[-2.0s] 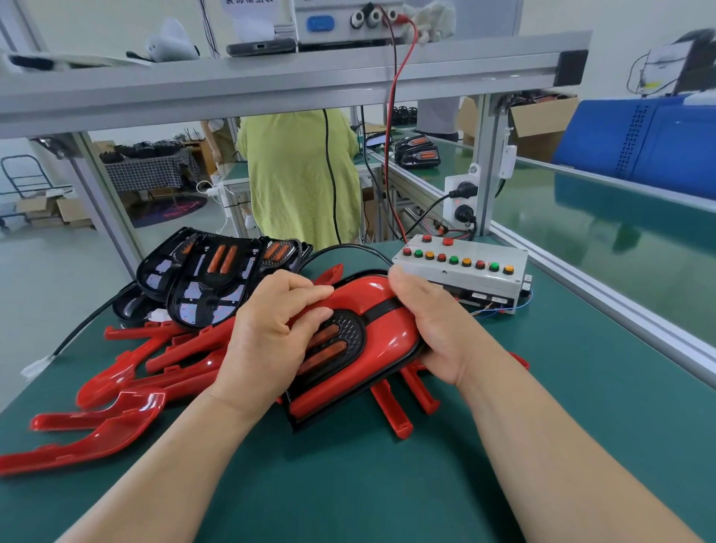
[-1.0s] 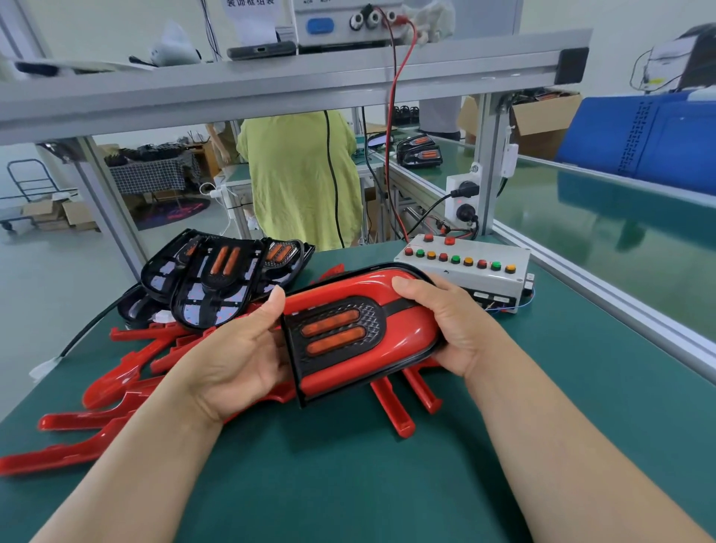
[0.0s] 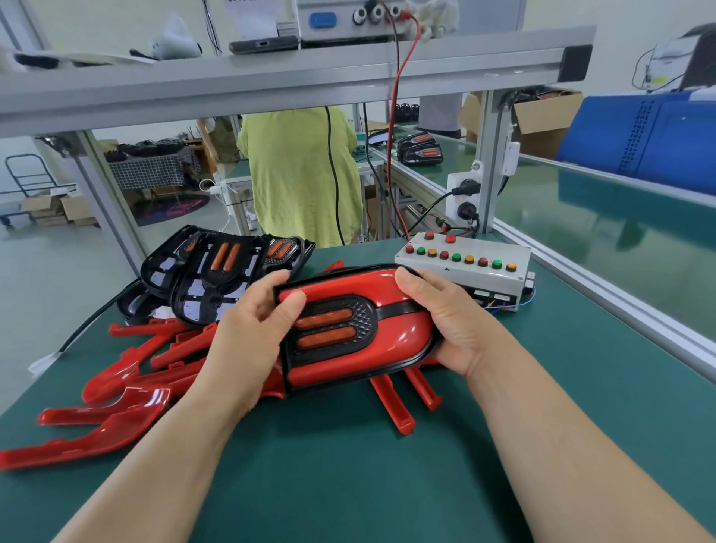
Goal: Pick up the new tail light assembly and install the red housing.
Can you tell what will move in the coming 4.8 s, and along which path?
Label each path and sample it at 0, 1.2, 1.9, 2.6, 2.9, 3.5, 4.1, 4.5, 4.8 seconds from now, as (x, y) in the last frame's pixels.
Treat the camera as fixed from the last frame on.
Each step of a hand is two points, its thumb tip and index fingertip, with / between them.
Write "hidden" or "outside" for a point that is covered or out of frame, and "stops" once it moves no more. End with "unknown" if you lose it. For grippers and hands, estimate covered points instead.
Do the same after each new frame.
red and black tail light assembly: (354, 328) (351, 334) (355, 336) (351, 337) (352, 334) (352, 336) (344, 327) (351, 303) (354, 304)
left hand: (300, 292)/(302, 271) (307, 307)/(323, 282) (316, 305)/(325, 276) (300, 291)/(326, 297) (297, 284)/(320, 297) (305, 298)/(321, 300) (285, 292)/(318, 297) (290, 293)/(332, 290) (295, 297)/(332, 291)
right hand: (391, 278)/(379, 281) (411, 258)/(382, 283) (377, 292)/(375, 286) (377, 290)/(376, 282) (386, 281)/(375, 286) (378, 307)/(373, 288) (443, 248)/(374, 277) (413, 246)/(360, 263) (426, 247)/(367, 263)

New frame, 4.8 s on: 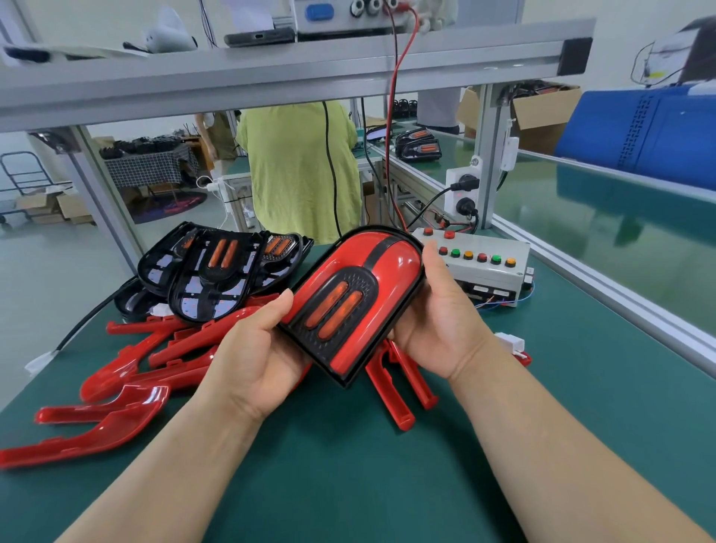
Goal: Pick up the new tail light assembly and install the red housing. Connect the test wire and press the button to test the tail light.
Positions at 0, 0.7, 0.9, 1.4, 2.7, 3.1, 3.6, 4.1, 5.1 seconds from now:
red and black tail light assembly: (354, 300) (361, 303) (364, 305) (384, 312) (418, 389) stops
multicolored test wires with white connector: hidden hidden hidden hidden (416, 304) (416, 304) (416, 304) (405, 305) (387, 293)
left hand: (294, 294)/(331, 288) (308, 304)/(335, 295) (312, 306)/(335, 292) (314, 298)/(346, 290) (297, 258)/(308, 267) (313, 306)/(307, 305) (259, 277)/(266, 274) (377, 277)/(391, 252) (399, 291)/(421, 297)
right hand: (426, 243)/(366, 259) (436, 241)/(375, 258) (433, 240)/(376, 258) (465, 235)/(428, 266) (456, 257)/(427, 240) (469, 250)/(469, 254) (450, 234)/(429, 243) (409, 301)/(404, 264) (408, 279)/(411, 297)

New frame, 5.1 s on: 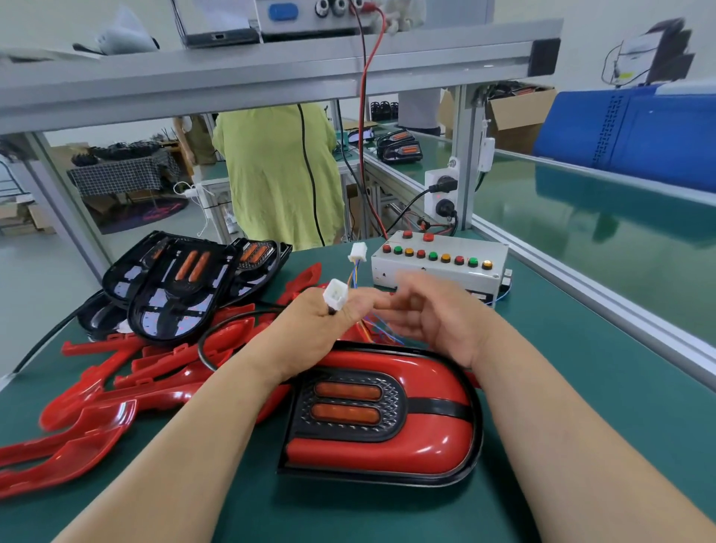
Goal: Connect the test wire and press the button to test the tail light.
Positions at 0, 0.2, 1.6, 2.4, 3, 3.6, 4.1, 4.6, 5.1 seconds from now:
multicolored test wires with white connector: (362, 300) (378, 306) (394, 319) (396, 321) (401, 328) (402, 327) (419, 312) (424, 325) (421, 323)
left hand: (373, 298)/(397, 304) (392, 317)/(406, 332) (372, 311)/(368, 288) (348, 283)/(353, 296) (360, 301)/(367, 295) (360, 316)/(364, 302) (389, 287)/(391, 279) (366, 265)/(388, 252) (361, 266)/(385, 243)
right hand: (383, 285)/(388, 303) (381, 271)/(370, 278) (370, 290)/(366, 283) (391, 283)/(381, 291) (384, 294)/(374, 293) (384, 305)/(386, 299) (413, 277)/(412, 270) (420, 291)/(412, 282) (423, 292)/(413, 283)

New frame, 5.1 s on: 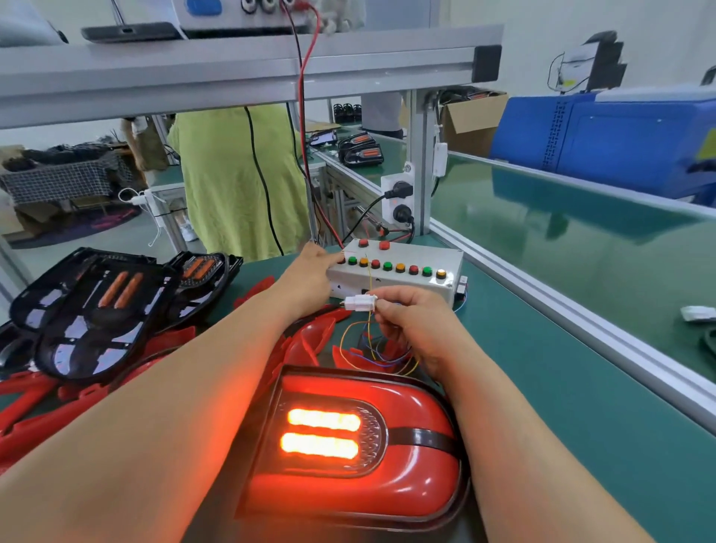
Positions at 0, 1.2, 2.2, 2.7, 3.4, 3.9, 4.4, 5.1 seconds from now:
left hand: (315, 278)/(340, 252) (328, 275)/(366, 241) (374, 285)/(429, 261) (333, 266)/(385, 224) (341, 274)/(388, 240) (335, 275)/(375, 233) (335, 261)/(362, 235) (327, 322)/(340, 309)
right hand: (377, 306)/(365, 297) (373, 306)/(363, 300) (376, 316)/(366, 313) (373, 313)/(364, 307) (375, 312)/(366, 305) (372, 311)/(365, 304) (372, 310)/(363, 304) (333, 324)/(335, 306)

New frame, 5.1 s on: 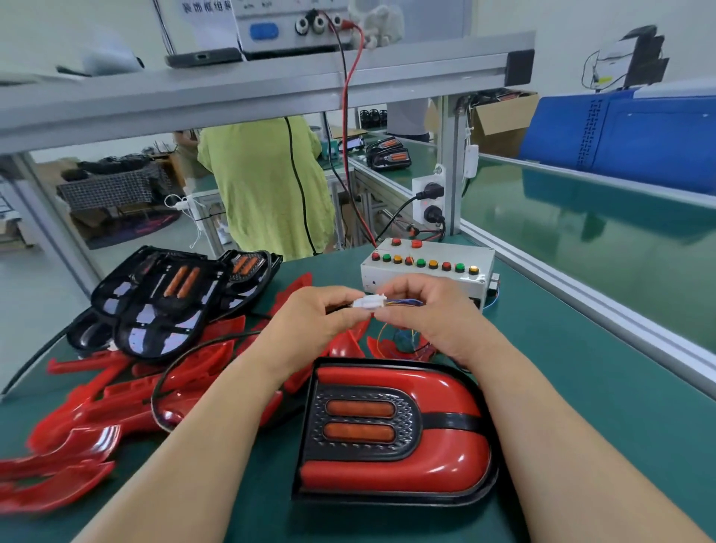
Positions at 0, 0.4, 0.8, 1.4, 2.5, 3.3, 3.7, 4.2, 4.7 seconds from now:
red and black tail light assembly: (394, 430) (394, 430) (394, 430) (394, 430) (389, 431) (344, 277) (399, 279) (407, 289) (408, 289)
multicolored test wires with white connector: (401, 331) (399, 334) (402, 335) (403, 336) (389, 339) (399, 330) (427, 294) (460, 249) (465, 239)
left hand: (369, 310)/(381, 299) (365, 310)/(378, 307) (366, 312)/(378, 308) (360, 312)/(372, 311) (340, 322)/(334, 373) (271, 277)/(311, 293) (313, 267)/(348, 296) (276, 333)/(265, 332) (227, 313)/(234, 323)
right hand: (374, 313)/(376, 296) (372, 312)/(374, 306) (377, 315)/(377, 305) (388, 313)/(388, 306) (386, 316)/(380, 314) (422, 241)/(362, 264) (446, 236)/(392, 263) (429, 239)/(428, 290) (423, 240)/(426, 290)

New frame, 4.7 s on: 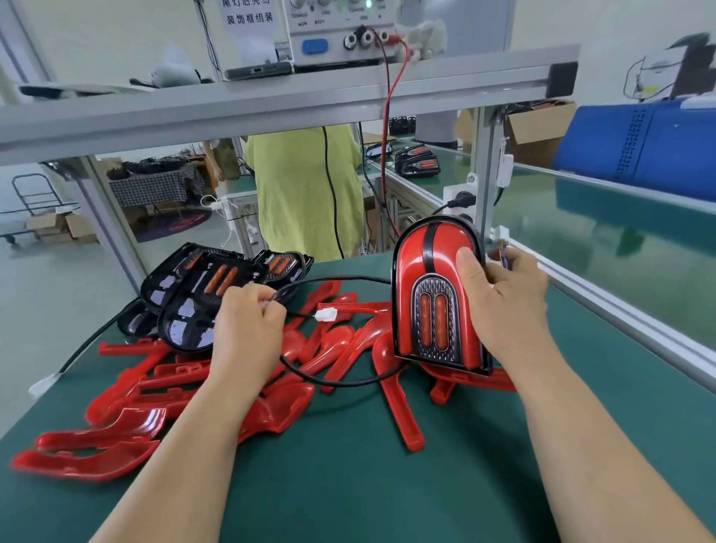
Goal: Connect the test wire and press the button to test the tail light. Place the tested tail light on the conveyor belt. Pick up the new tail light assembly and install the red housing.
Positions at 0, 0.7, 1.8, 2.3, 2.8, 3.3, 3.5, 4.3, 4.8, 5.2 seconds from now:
red and black tail light assembly: (440, 296) (416, 303) (452, 271) (471, 236) outside outside outside outside outside outside
multicolored test wires with white connector: (501, 249) hidden (430, 339) stops
left hand: (266, 309)/(272, 319) (259, 279)/(268, 269) (351, 271)/(329, 242) (391, 225)/(407, 220) (698, 182)/outside outside outside outside outside (684, 296)/outside
right hand: (459, 248)/(459, 297) (435, 262)/(437, 290) (513, 277)/(456, 262) (541, 238)/(474, 225) outside outside outside outside outside outside

